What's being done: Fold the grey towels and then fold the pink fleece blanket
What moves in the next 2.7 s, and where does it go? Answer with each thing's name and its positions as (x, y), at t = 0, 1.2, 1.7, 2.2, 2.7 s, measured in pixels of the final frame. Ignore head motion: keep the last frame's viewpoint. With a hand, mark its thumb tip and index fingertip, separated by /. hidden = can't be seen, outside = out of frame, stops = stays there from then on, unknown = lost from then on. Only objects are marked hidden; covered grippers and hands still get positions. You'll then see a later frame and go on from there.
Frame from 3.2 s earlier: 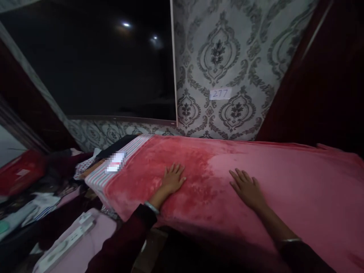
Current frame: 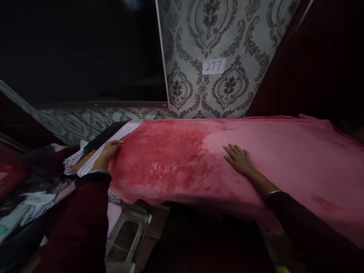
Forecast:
pink fleece blanket: (219, 161) (217, 164) (221, 163) (220, 166) (222, 169)
left hand: (125, 144)/(123, 144) (107, 136)/(108, 135) (106, 133)/(108, 132) (111, 137)/(115, 135) (113, 143)/(111, 144)
right hand: (225, 155)/(223, 148) (200, 164)/(199, 148) (203, 156)/(201, 158) (217, 140)/(215, 142) (215, 156)/(216, 154)

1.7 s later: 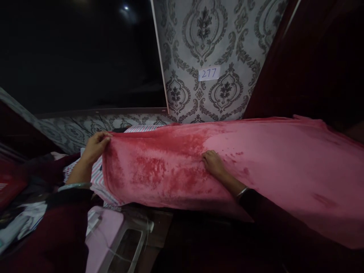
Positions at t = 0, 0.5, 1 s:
left hand: (109, 139)/(110, 138) (114, 143)/(117, 142) (116, 149)/(114, 150)
right hand: (204, 159)/(202, 161) (217, 143)/(214, 145) (215, 159)/(216, 157)

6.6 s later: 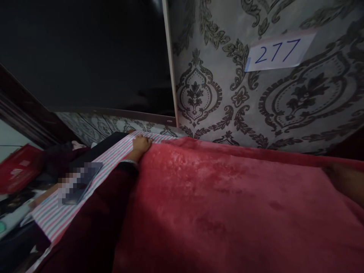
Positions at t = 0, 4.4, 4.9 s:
pink fleece blanket: (256, 209) hidden outside

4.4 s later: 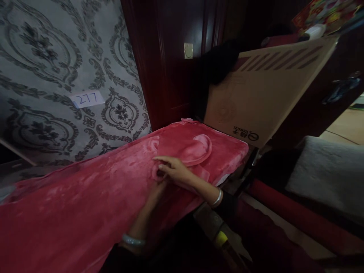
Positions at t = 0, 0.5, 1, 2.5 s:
pink fleece blanket: (128, 190) (132, 188) (133, 204) (126, 211)
right hand: (162, 162)/(154, 157) (207, 150)/(202, 150) (188, 152)/(187, 151) (150, 169)/(149, 172)

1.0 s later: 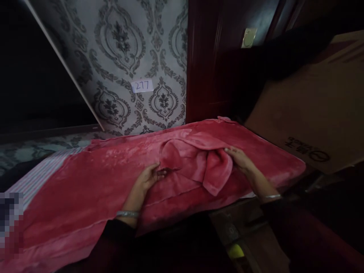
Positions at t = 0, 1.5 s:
left hand: (161, 164)/(158, 163) (167, 182)/(164, 181)
right hand: (222, 148)/(220, 148) (183, 153)/(181, 156)

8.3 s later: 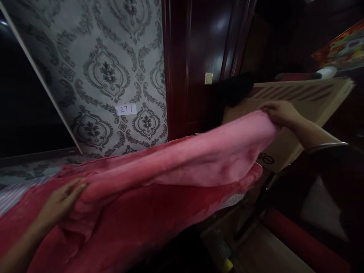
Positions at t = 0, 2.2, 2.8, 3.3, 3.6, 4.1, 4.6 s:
pink fleece blanket: (151, 190) (143, 183) (156, 181) (155, 180) (160, 175) stops
left hand: (88, 179)/(85, 182) (177, 176)/(180, 170) (195, 177)/(197, 168) (194, 180)/(198, 168) stops
right hand: (264, 107)/(258, 108) (245, 163)/(244, 162) (209, 142)/(210, 143) (208, 143)/(209, 143) (203, 142)/(206, 145) (202, 145)/(201, 144) (212, 132)/(213, 129)

